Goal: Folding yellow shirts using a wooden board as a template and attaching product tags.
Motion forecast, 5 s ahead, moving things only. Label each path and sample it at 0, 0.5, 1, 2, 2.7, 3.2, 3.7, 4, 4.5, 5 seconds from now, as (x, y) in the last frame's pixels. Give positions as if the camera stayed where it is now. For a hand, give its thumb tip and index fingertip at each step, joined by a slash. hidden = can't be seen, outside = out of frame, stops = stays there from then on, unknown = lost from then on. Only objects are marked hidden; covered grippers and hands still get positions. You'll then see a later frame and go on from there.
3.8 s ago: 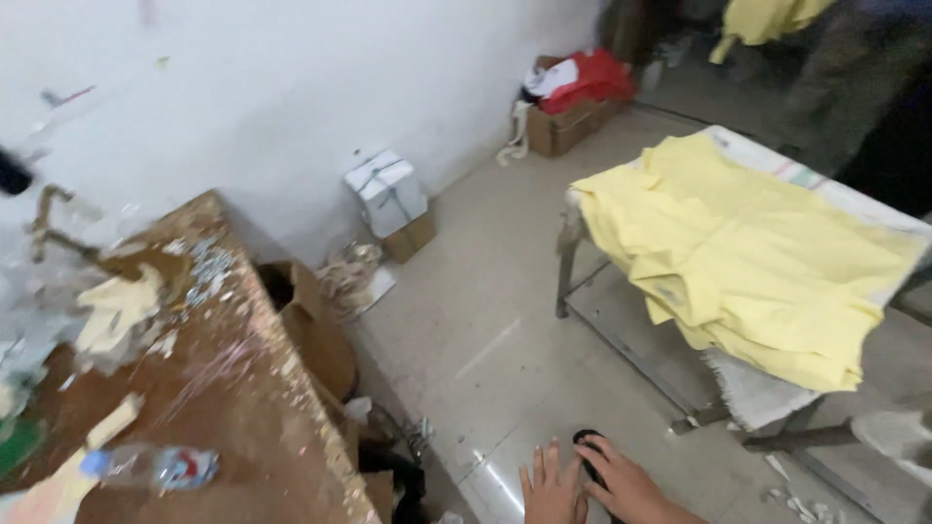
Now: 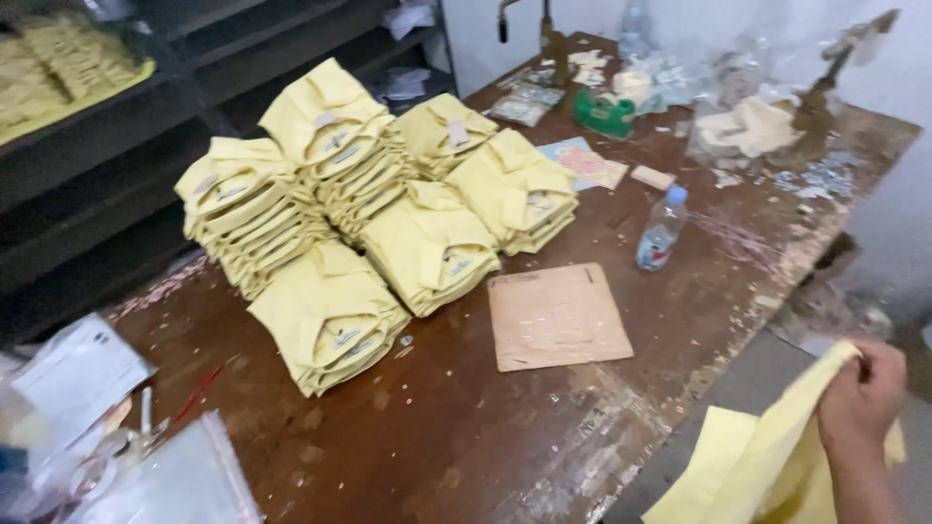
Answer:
yellow long-sleeved polo shirt: (772, 451) (549, 385) (537, 432) (511, 410) (522, 409) stops
wooden folding board: (558, 316) (558, 316) (558, 316) (558, 316) (574, 284) (576, 257) (504, 375) (430, 497) outside outside
right hand: (857, 364)/(848, 350) (387, 463)/(369, 442) (566, 389)/(566, 365) (509, 334)/(508, 310) (583, 292)/(589, 277) (594, 259)/(613, 262) unknown

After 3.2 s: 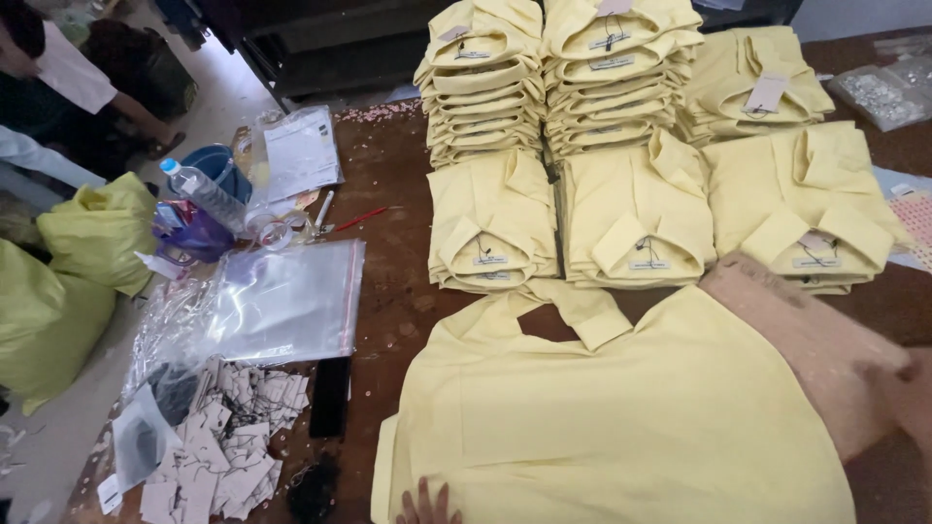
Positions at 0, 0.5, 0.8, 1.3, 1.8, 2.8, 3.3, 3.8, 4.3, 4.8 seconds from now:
yellow long-sleeved polo shirt: (612, 422) (612, 422) (612, 422) (612, 422) (612, 422) (612, 422) (606, 457) (607, 480) (598, 458) (596, 454)
wooden folding board: (815, 349) (602, 434) (457, 492) (398, 491) (425, 478) (443, 471) (426, 450) stops
left hand: (457, 508)/(442, 481) (461, 513)/(443, 483) outside/(379, 516) outside/(354, 511) outside/(361, 512) outside/(348, 520) outside outside (410, 504)/(388, 469) outside

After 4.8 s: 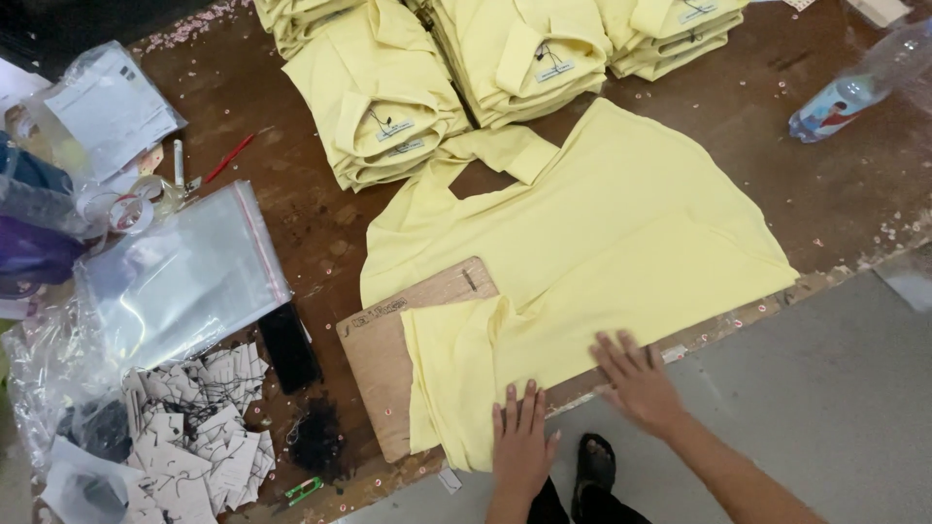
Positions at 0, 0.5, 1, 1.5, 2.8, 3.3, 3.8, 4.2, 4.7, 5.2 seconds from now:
yellow long-sleeved polo shirt: (568, 269) (579, 270) (579, 270) (573, 280) (582, 239) (574, 234) (556, 231) (559, 215) (572, 258) (576, 275)
left hand: (561, 432)/(543, 388) (558, 434)/(544, 397) (480, 477)/(446, 453) (506, 472)/(491, 463) (477, 339)/(474, 309) (483, 343)/(482, 319) (455, 335)/(451, 344) (396, 225)/(360, 229) (419, 333)/(409, 331) (412, 338)/(413, 344)
right hand: (598, 388)/(595, 342) (742, 300)/(775, 268) (691, 413)/(694, 386) outside/(540, 493) (647, 252)/(672, 239) (635, 263)/(638, 251) (657, 205)/(658, 201) (585, 126)/(571, 105) (695, 252)/(686, 239) (712, 240)/(703, 235)

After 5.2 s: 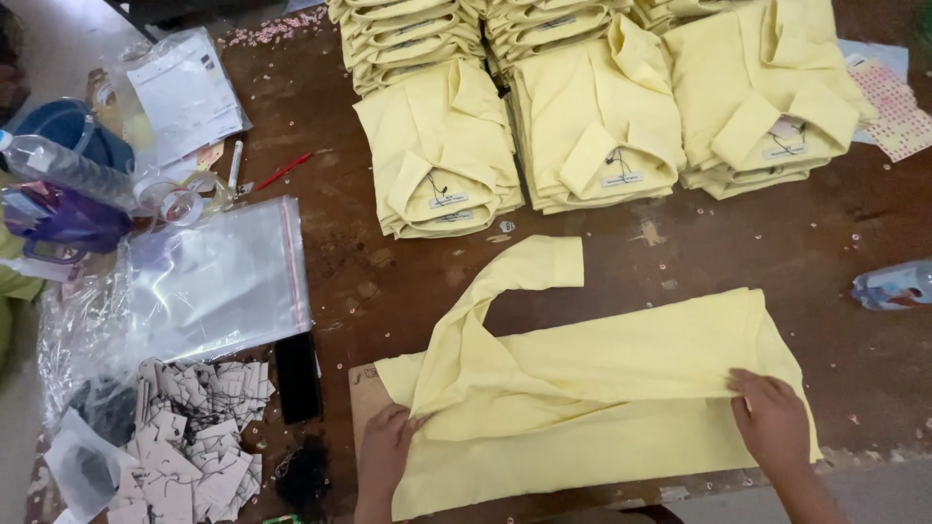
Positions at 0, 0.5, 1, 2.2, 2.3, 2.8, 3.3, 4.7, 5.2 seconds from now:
yellow long-sleeved polo shirt: (590, 400) (585, 384) (583, 388) (580, 422) (574, 422) (581, 418) (605, 404) (603, 411) (557, 405)
left hand: (414, 418)/(413, 421) (421, 413)/(411, 419) (418, 408)/(411, 420) (436, 472)/(423, 443) (428, 471)/(419, 443) (536, 441)/(525, 407) (695, 422)/(678, 385) (804, 473)/(781, 435) (727, 468)/(716, 445)
right hand: (738, 397)/(729, 387) (606, 293)/(616, 290) (590, 282)/(589, 282) (493, 449)/(492, 426) (491, 447)/(491, 422) (532, 372)/(531, 339) (756, 335)/(753, 304) (730, 327)/(740, 326) (690, 338)/(677, 320)

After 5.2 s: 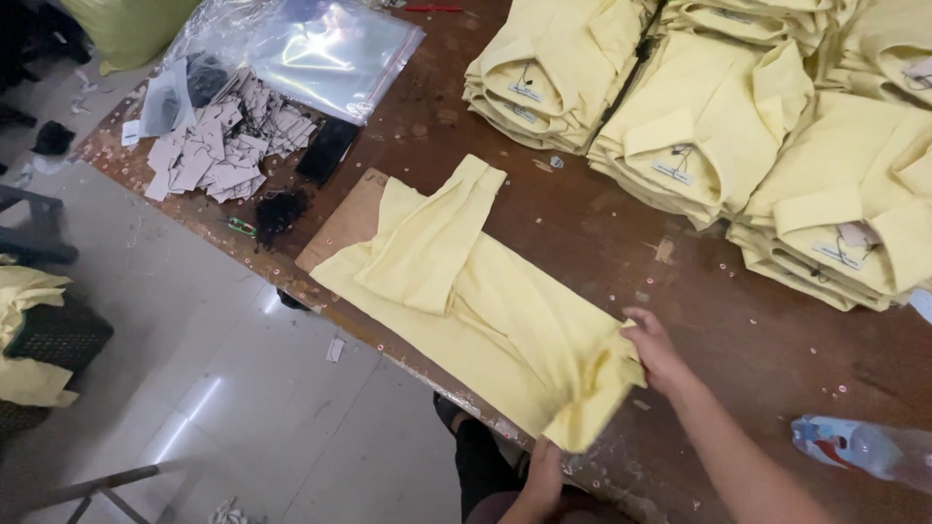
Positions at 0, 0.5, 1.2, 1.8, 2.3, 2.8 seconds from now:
yellow long-sleeved polo shirt: (481, 298) (469, 306) (465, 298) (397, 255) (399, 251) (394, 228)
wooden folding board: (347, 221) (347, 221) (347, 221) (347, 221) (347, 221) (416, 278)
left hand: (560, 430)/(569, 416) (519, 418)/(516, 408) (564, 447)/(534, 376) (325, 272)/(339, 283) (314, 262)/(313, 278) (325, 301)/(316, 294)
right hand: (621, 335)/(624, 317) (612, 360)/(602, 344) (572, 360)/(560, 356) (353, 201)/(351, 209) (392, 190)/(412, 197) (440, 202)/(441, 193)

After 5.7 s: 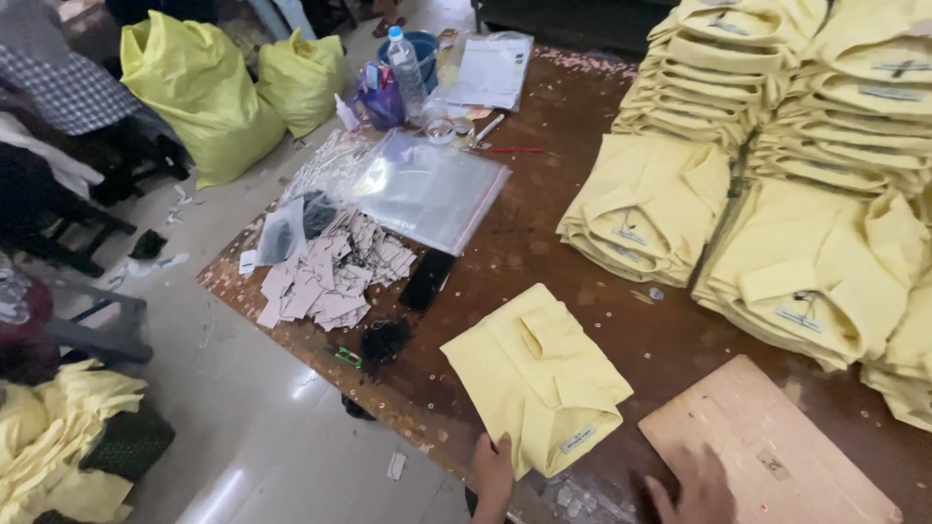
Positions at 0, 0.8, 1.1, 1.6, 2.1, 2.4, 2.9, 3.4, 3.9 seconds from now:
yellow long-sleeved polo shirt: (536, 378) (512, 355) stops
wooden folding board: (765, 458) (717, 426) stops
paper hang tag with black string: hidden hidden hidden (345, 289) (346, 298) (429, 342) (448, 364) (467, 360) (468, 351)
left hand: (504, 436)/(502, 449) (356, 315)/(356, 301) (358, 305)/(352, 283) (355, 297)/(340, 276) (355, 304)/(361, 293) (431, 332)/(447, 328) (441, 341)/(449, 331) (437, 292)/(431, 272) (441, 275)/(432, 247)
right hand: (627, 477)/(648, 438) (468, 417)/(454, 365) (471, 413)/(457, 364) (471, 414)/(458, 365) (470, 409)/(470, 375) (480, 378)/(480, 351) (532, 356)/(520, 361) (507, 349)/(501, 360) (508, 339)/(502, 350)

